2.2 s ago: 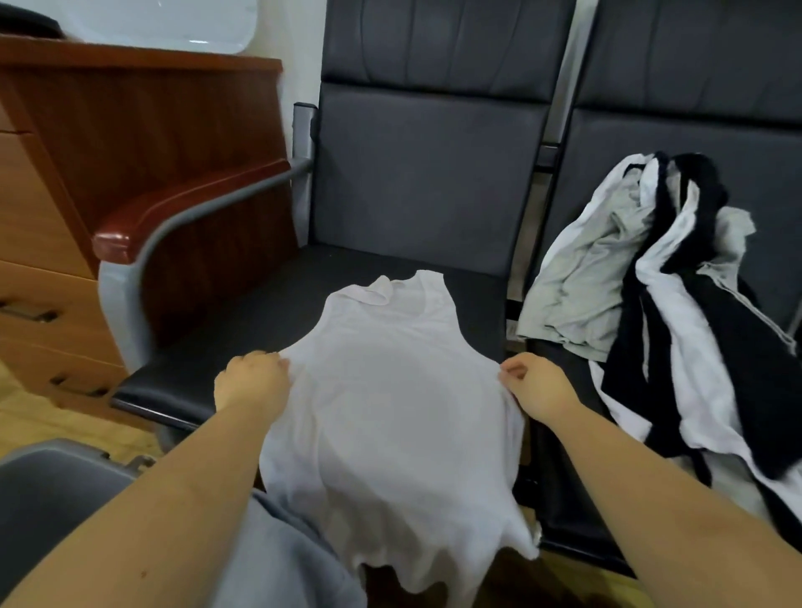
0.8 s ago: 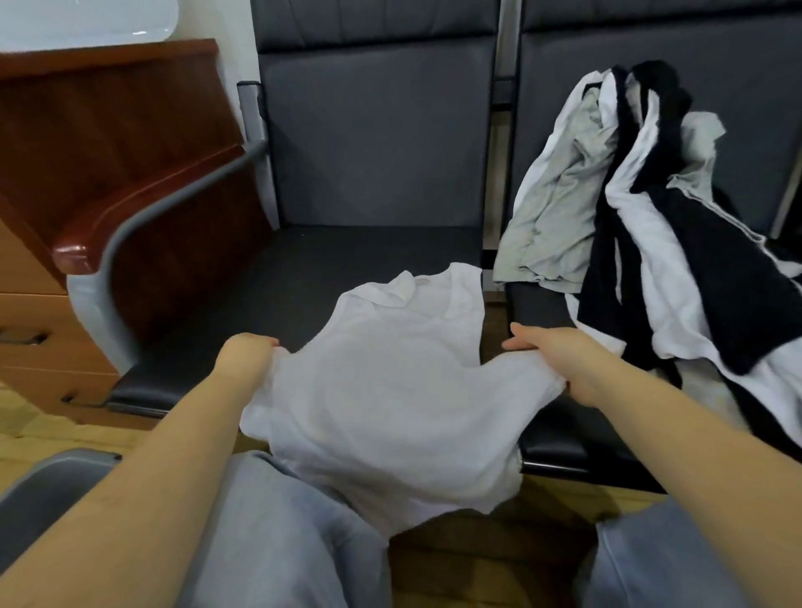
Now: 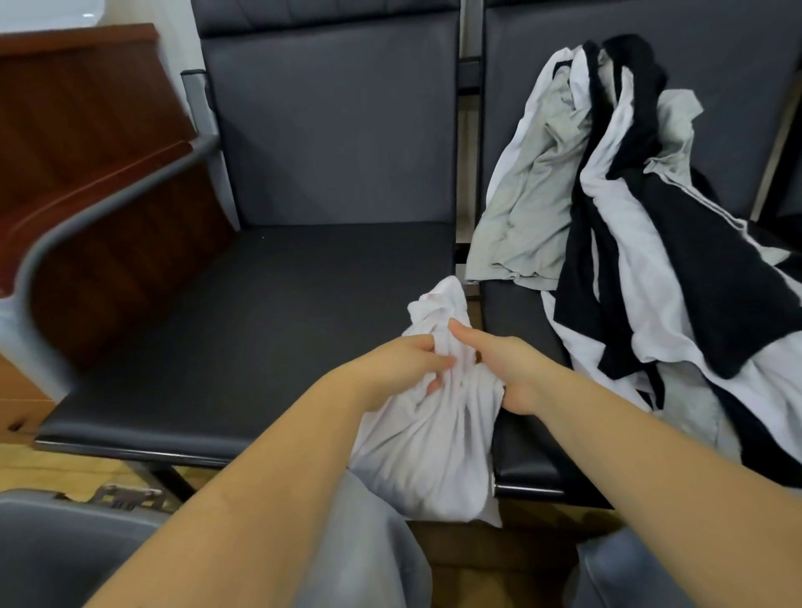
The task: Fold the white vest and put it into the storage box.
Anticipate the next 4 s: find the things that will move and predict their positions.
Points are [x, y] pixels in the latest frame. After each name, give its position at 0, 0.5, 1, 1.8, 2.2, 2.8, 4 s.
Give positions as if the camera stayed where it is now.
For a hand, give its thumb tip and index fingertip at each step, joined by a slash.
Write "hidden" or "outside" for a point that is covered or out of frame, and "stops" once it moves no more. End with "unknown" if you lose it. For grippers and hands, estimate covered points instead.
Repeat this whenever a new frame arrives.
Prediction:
white vest: [432, 424] [424, 423] [387, 432] [374, 461] [372, 463] [396, 445] [311, 337]
left hand: [450, 358]/[451, 374] [418, 324]/[397, 369] [311, 355]/[315, 363] [273, 321]/[282, 334] [166, 258]/[207, 260] outside/[49, 213] [22, 193]/[27, 165]
right hand: [441, 323]/[442, 351] [497, 298]/[504, 315] [420, 376]/[402, 359] [496, 427]/[541, 418] [615, 417]/[619, 393] outside [529, 114]/[515, 100]

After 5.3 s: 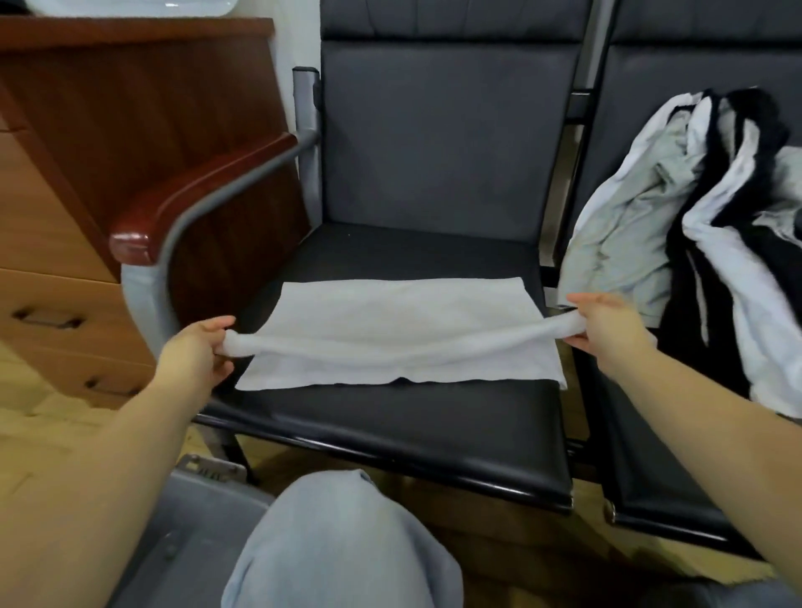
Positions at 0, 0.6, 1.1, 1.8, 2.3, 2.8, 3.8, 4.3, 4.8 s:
white vest: [401, 333] [404, 337] [401, 354] [409, 378] [423, 360] [495, 341] [479, 363] [488, 391] [484, 414]
left hand: [218, 335]/[233, 319] [267, 374]/[237, 391] [259, 376]/[255, 399] [235, 367]/[239, 367] [328, 276]/[328, 280] [458, 260]/[460, 267] [398, 349]/[379, 356] [419, 375]/[401, 354] [404, 390]/[400, 345]
right hand: [577, 308]/[566, 299] [464, 360]/[456, 355] [254, 402]/[260, 367] [271, 389]/[282, 385] [424, 310]/[423, 317] [555, 308]/[553, 319] [534, 379]/[531, 375] [532, 381]/[535, 361] [544, 391]/[527, 349]

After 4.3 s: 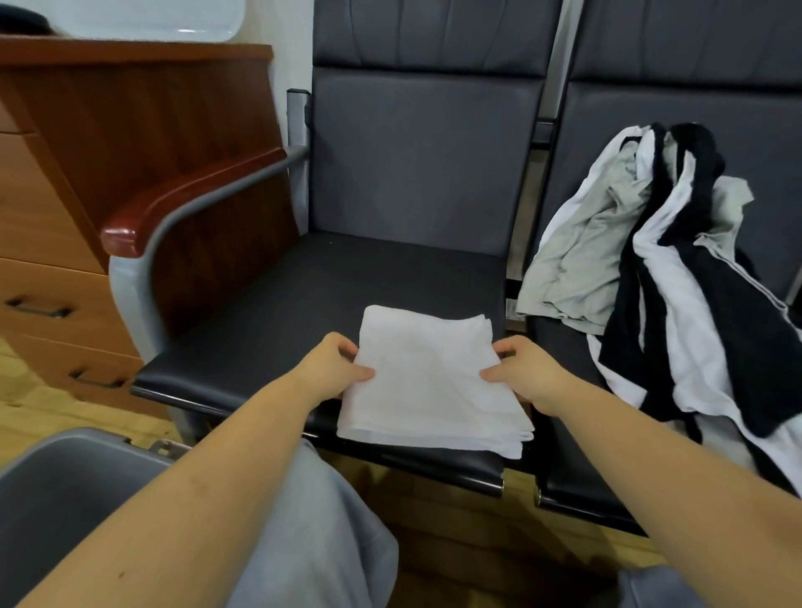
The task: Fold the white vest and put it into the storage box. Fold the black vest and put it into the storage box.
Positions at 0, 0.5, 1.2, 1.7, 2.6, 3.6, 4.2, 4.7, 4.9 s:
white vest: [431, 380] [423, 399] [207, 358] outside outside outside hidden hidden hidden
left hand: [374, 366]/[360, 348] [357, 378]/[360, 339] [152, 375]/[145, 321] outside outside [158, 494]/[163, 467] [534, 354]/[532, 333] [680, 356]/[677, 339] [735, 356]/[721, 349]
right hand: [478, 377]/[484, 359] [485, 384]/[474, 347] [304, 317]/[288, 279] [108, 421]/[84, 393] [141, 540]/[105, 531] [184, 475]/[167, 460] [573, 382]/[562, 350] [739, 365]/[737, 327] [765, 375]/[774, 339]

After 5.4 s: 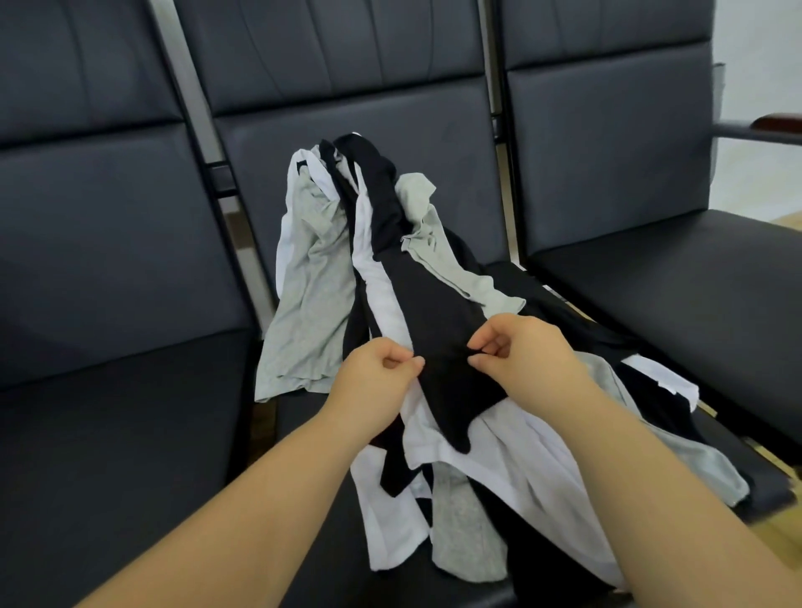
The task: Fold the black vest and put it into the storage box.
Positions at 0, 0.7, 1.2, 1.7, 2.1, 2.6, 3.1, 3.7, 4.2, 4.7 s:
black vest: [436, 320] [365, 345] [356, 428] [297, 432] [270, 449] outside outside outside outside outside
left hand: [420, 355]/[416, 363] [342, 367]/[343, 326] [322, 424]/[353, 375] [245, 369]/[299, 387] [210, 394]/[245, 373] [82, 577]/[147, 548] outside/[37, 561] outside outside outside
right hand: [469, 354]/[469, 347] [334, 430]/[338, 403] [361, 345]/[354, 351] [236, 438]/[233, 422] [296, 367]/[296, 410] [44, 594]/[59, 590] [135, 601]/[185, 480] outside outside outside

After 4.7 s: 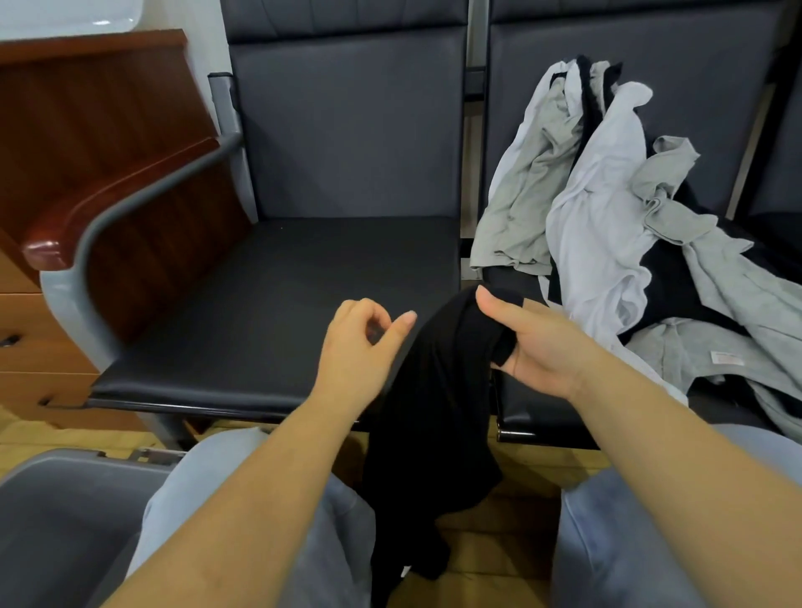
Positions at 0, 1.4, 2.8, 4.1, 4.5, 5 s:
black vest: [432, 426] [431, 431] [443, 443] [476, 403] [467, 437] [452, 438]
left hand: [408, 312]/[393, 335] [409, 340]/[422, 345] [457, 340]/[457, 343] [406, 339]/[408, 352] [417, 325]/[434, 291] [432, 335]/[455, 277]
right hand: [475, 294]/[449, 306] [511, 282]/[499, 330] [444, 355]/[429, 356] [527, 284]/[506, 303] [463, 358]/[457, 357] [424, 357]/[438, 355]

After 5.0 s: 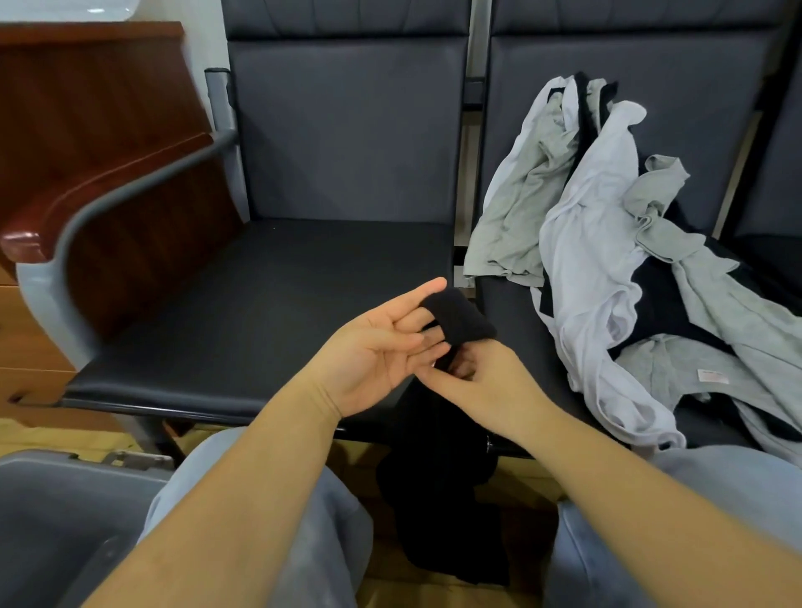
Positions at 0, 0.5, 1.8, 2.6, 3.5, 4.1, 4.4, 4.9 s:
black vest: [441, 451] [454, 440] [413, 389] [364, 392] [359, 337] [357, 346] [363, 368] [358, 372]
left hand: [425, 346]/[449, 287] [425, 282]/[426, 221] [110, 91]/[134, 116] [290, 281]/[275, 259] [335, 268]/[323, 231] [321, 283]/[309, 284] [297, 317]/[277, 295] [259, 335]/[230, 341]
right hand: [415, 367]/[429, 365] [445, 413]/[451, 403] outside [403, 306]/[437, 236] [388, 252]/[399, 247] [389, 265]/[399, 222] [414, 296]/[414, 287] [441, 308]/[456, 292]

